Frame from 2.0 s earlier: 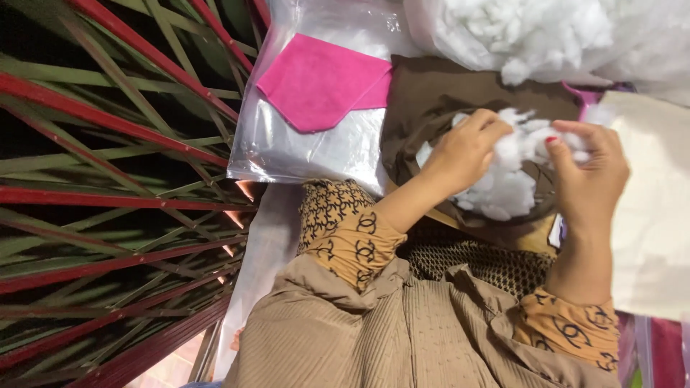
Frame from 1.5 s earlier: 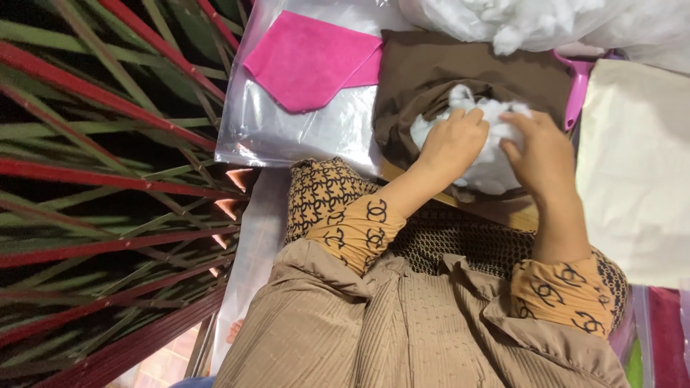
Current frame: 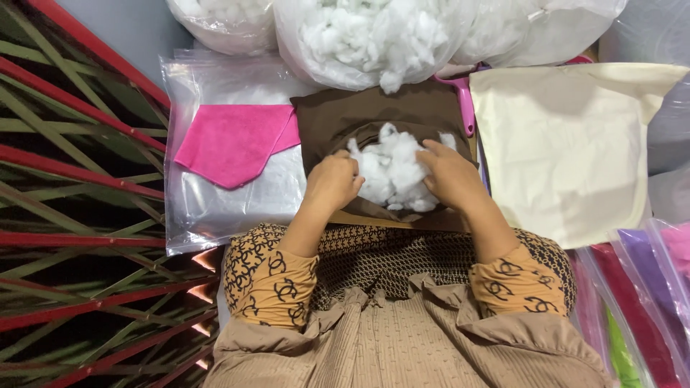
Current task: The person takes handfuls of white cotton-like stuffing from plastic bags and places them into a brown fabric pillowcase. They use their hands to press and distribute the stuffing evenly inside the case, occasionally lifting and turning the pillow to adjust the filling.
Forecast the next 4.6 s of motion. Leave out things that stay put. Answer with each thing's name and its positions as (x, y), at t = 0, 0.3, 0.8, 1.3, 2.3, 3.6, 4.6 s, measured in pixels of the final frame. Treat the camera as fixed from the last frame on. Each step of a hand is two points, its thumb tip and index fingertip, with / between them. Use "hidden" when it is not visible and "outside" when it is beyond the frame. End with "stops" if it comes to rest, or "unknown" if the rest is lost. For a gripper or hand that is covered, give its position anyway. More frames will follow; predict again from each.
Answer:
handful of white stuffing: (390, 169) (400, 171) (403, 176) (402, 179) (397, 178) (391, 169) hidden
handful of white stuffing: hidden hidden hidden hidden hidden outside (405, 161)
left hand: (360, 178)/(355, 175) (396, 180)/(393, 138) (369, 162)/(377, 154) (390, 191)/(388, 163) (392, 192)/(389, 158) outside (386, 146)/(388, 129)
right hand: (430, 179)/(416, 158) (412, 174)/(405, 144) (423, 167)/(421, 154) (423, 174)/(423, 153) (420, 192)/(406, 153) outside (445, 144)/(448, 112)

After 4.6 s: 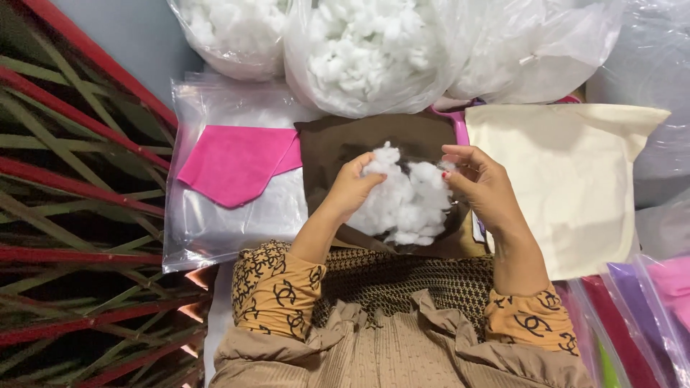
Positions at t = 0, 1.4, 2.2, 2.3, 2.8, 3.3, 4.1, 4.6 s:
handful of white stuffing: (404, 192) (394, 199) (408, 196) (414, 201) (402, 210) (395, 201) (400, 201) hidden
left hand: (386, 176)/(388, 159) (373, 196)/(390, 173) (395, 189)/(388, 179) (394, 189)/(389, 176) (382, 207)/(386, 202) (375, 220)/(387, 209) (329, 204)/(335, 186) (371, 199)/(376, 187)
right hand: (443, 179)/(446, 149) (398, 224)/(391, 201) (428, 207)/(420, 166) (442, 207)/(440, 172) (419, 215)/(413, 188) (419, 204)/(410, 181) (372, 222)/(359, 211) (432, 198)/(426, 182)

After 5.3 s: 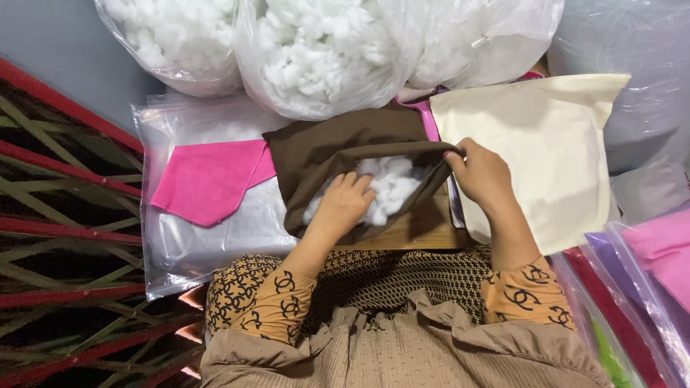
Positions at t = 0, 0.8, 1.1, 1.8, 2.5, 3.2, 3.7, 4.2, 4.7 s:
handful of white stuffing: hidden hidden hidden hidden hidden (328, 50) (341, 52) (370, 155) (347, 167)
left hand: (367, 196)/(366, 197) (332, 211)/(350, 183) (369, 200)/(362, 176) (346, 205)/(344, 172) (335, 138)/(333, 120) (313, 52)/(310, 51) (322, 67)/(323, 63) (364, 173)/(351, 178) (340, 161)/(352, 172)
right hand: (450, 156)/(456, 157) (383, 196)/(374, 169) (393, 195)/(391, 178) (367, 197)/(361, 166) (362, 147)/(356, 126) (348, 52)/(343, 40) (368, 43)/(371, 8) (378, 169)/(384, 156) (341, 204)/(353, 203)

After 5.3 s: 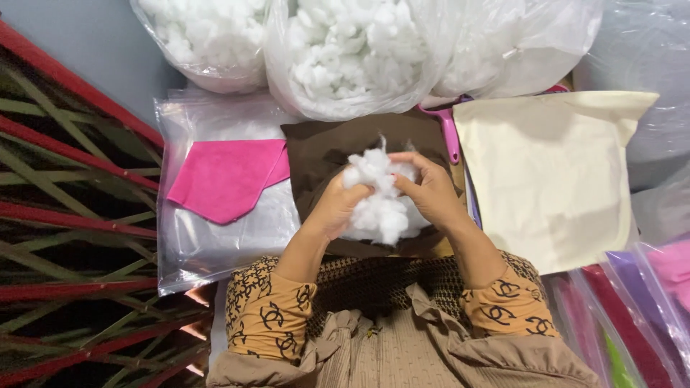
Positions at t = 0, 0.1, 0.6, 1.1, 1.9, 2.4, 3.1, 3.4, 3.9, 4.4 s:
handful of white stuffing: (377, 179) (382, 179) (389, 192) (331, 174) (361, 173) (381, 188) (360, 199) (362, 197) (382, 198) (402, 183)
left hand: (379, 190)/(378, 165) (375, 186)/(372, 159) (389, 200)/(385, 180) (331, 172)/(325, 163) (359, 189)/(359, 154) (381, 190)/(375, 160) (349, 186)/(354, 168) (345, 192)/(355, 152) (380, 205)/(383, 157) (401, 207)/(386, 161)
right hand: (390, 178)/(389, 156) (399, 174)/(399, 157) (379, 197)/(380, 175) (444, 161)/(450, 152) (378, 212)/(369, 197) (390, 193)/(393, 159) (391, 210)/(377, 189) (389, 204)/(382, 186) (375, 205)/(378, 184) (417, 159)/(418, 158)

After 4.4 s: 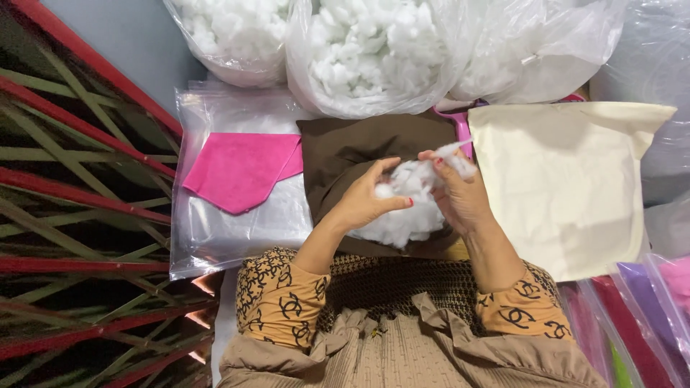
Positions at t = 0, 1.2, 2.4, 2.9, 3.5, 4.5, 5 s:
handful of white stuffing: (415, 181) (388, 209) (384, 187) (407, 181) (399, 168) (356, 177) (390, 190)
left hand: (412, 205)/(399, 159) (372, 216)/(378, 204) (378, 191)/(393, 150) (390, 184)/(393, 163) (382, 168)/(382, 156) (365, 163)/(362, 156) (390, 195)/(393, 180)
right hand: (431, 157)/(433, 157) (393, 223)/(392, 192) (399, 190)/(395, 174) (432, 171)/(434, 163) (465, 157)/(471, 143) (391, 251)/(371, 223) (409, 189)/(403, 187)

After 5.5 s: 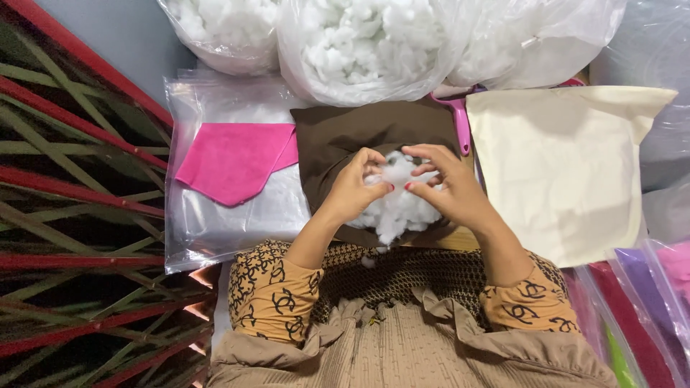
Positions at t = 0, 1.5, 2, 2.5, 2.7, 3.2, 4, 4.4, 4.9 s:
brown fabric pillowcase: (375, 153) (380, 157) (406, 161) (406, 161) (405, 164) (407, 145) (400, 162) (395, 156) (389, 156)
left hand: (390, 187)/(382, 163) (323, 198)/(320, 184) (295, 130)/(290, 127) (308, 174)/(323, 178) (302, 170)/(323, 172) (303, 133)/(300, 133) (328, 151)/(329, 137) (382, 188)/(391, 150) (382, 167)/(385, 164)
right hand: (408, 187)/(405, 152) (451, 185)/(457, 168) (537, 113)/(537, 100) (516, 133)/(493, 136) (522, 159)/(507, 148) (513, 132)/(515, 123) (486, 137)/(484, 134) (481, 134)/(480, 131) (390, 186)/(390, 170)

